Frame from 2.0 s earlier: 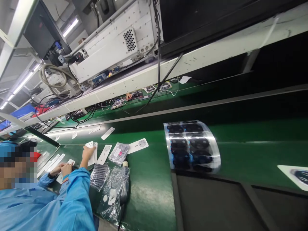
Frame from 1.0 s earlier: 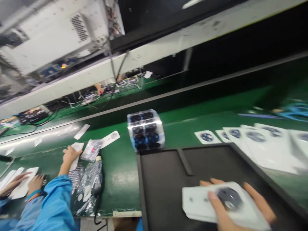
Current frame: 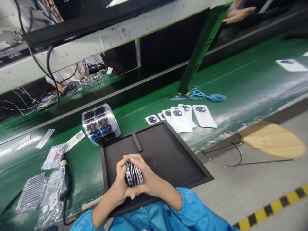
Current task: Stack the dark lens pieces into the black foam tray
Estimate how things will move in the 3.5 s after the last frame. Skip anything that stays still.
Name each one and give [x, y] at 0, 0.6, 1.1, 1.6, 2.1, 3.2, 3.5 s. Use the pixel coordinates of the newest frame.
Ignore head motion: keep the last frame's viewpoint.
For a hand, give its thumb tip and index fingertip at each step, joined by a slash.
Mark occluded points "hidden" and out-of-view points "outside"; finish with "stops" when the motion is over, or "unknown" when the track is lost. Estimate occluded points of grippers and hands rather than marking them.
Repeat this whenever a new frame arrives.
stack of white phone back covers: [134, 174] [129, 180] [133, 171] [122, 144] [125, 139] [114, 143] [114, 143]
white phone back cover: [75, 140] [75, 140] [75, 140] [75, 140] [75, 140] [76, 141] [66, 133]
left hand: [134, 197]/[124, 167] [131, 195]/[118, 166] [139, 183]/[130, 168] [118, 151]/[120, 142] [117, 143]/[122, 135] [80, 138]/[76, 139] [73, 133]/[64, 130]
right hand: [131, 203]/[131, 160] [128, 197]/[121, 165] [129, 183]/[123, 156] [122, 137]/[126, 136] [131, 142]/[126, 134] [133, 144]/[131, 128] [153, 158]/[148, 142]

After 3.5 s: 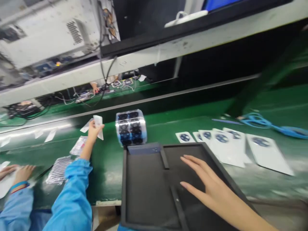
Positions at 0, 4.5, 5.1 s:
white phone back cover: [99, 126] [109, 123] [109, 123]
small plastic bag with pink label: [79, 146] [92, 153] [90, 150]
left hand: [104, 128]/[97, 123] [80, 147]/[74, 145] [112, 199]/[114, 198]

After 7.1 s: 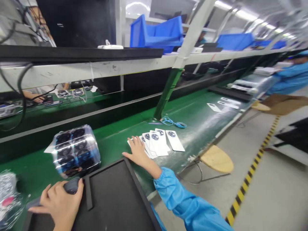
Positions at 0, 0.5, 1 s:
white phone back cover: [175, 141] [173, 137] [171, 135]
right hand: [124, 153]/[129, 139] [170, 139]/[179, 140] [172, 133]/[173, 135]

